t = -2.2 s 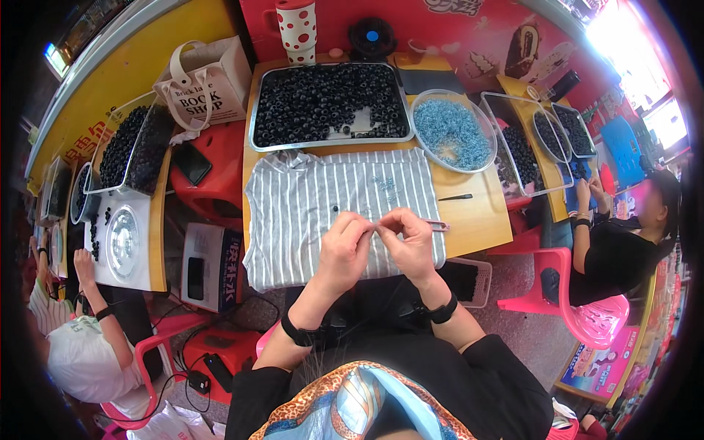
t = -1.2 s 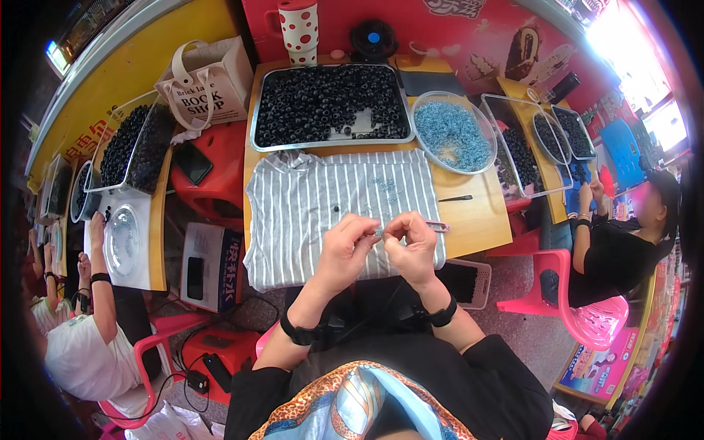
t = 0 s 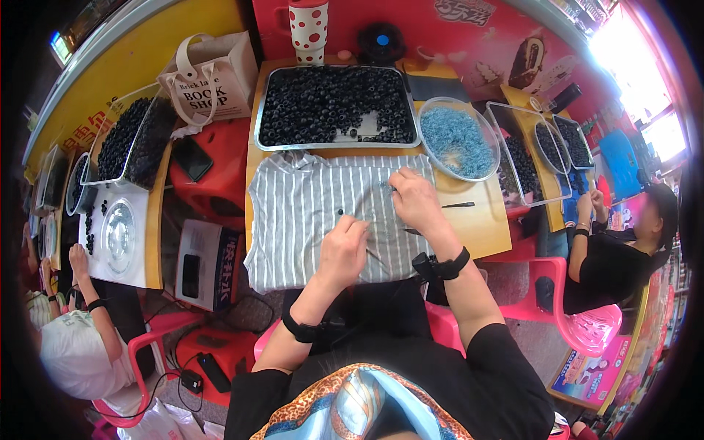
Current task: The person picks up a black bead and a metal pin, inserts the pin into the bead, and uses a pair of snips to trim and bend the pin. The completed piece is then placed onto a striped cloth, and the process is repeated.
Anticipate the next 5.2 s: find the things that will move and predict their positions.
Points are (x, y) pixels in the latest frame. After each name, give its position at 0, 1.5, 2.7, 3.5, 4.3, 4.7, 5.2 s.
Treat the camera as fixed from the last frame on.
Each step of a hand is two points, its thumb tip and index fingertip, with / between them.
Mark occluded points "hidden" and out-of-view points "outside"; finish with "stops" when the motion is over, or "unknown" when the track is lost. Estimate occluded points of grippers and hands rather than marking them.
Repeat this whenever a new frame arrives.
left hand: (364, 234)/(367, 226) (362, 230)/(363, 225) (370, 229)/(376, 223) (376, 226)/(377, 233) (367, 223)/(373, 221) (368, 229)/(374, 225) (372, 232)/(377, 228)
right hand: (397, 191)/(394, 183) (398, 205)/(394, 195) (387, 229)/(389, 224) (390, 231)/(395, 230) (385, 230)/(389, 228) (380, 234)/(384, 231) (383, 237)/(387, 234)

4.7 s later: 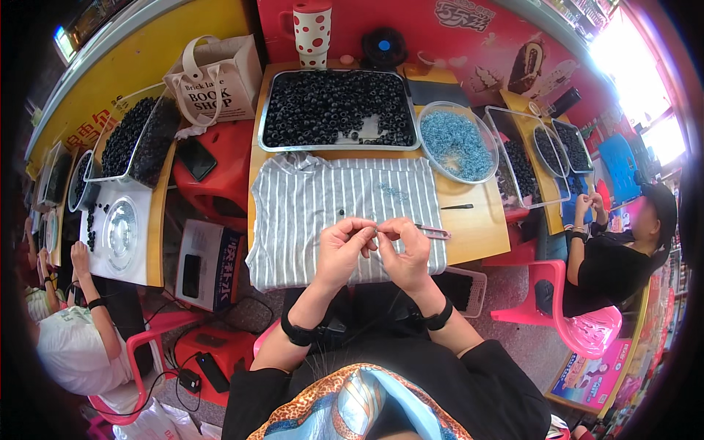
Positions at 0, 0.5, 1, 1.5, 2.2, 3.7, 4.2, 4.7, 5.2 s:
small dark bead with metal pin: (375, 228) (380, 231) (380, 232) (380, 234) (382, 237) (367, 204) (369, 197) (388, 202) (389, 203)
left hand: (369, 229)/(376, 225) (374, 232)/(378, 228) (374, 230)/(378, 228) (373, 236)/(381, 228) (375, 240)/(384, 233) (367, 207)/(366, 200) (365, 204)/(367, 196) (390, 208)/(392, 197) (381, 210)/(388, 203)
right hand: (381, 234)/(385, 230) (384, 237)/(388, 233) (385, 237)/(391, 236) (385, 237)/(390, 235) (386, 241)/(392, 236) (394, 217)/(391, 212) (398, 194)/(391, 185) (396, 201)/(394, 198) (395, 204)/(393, 199)

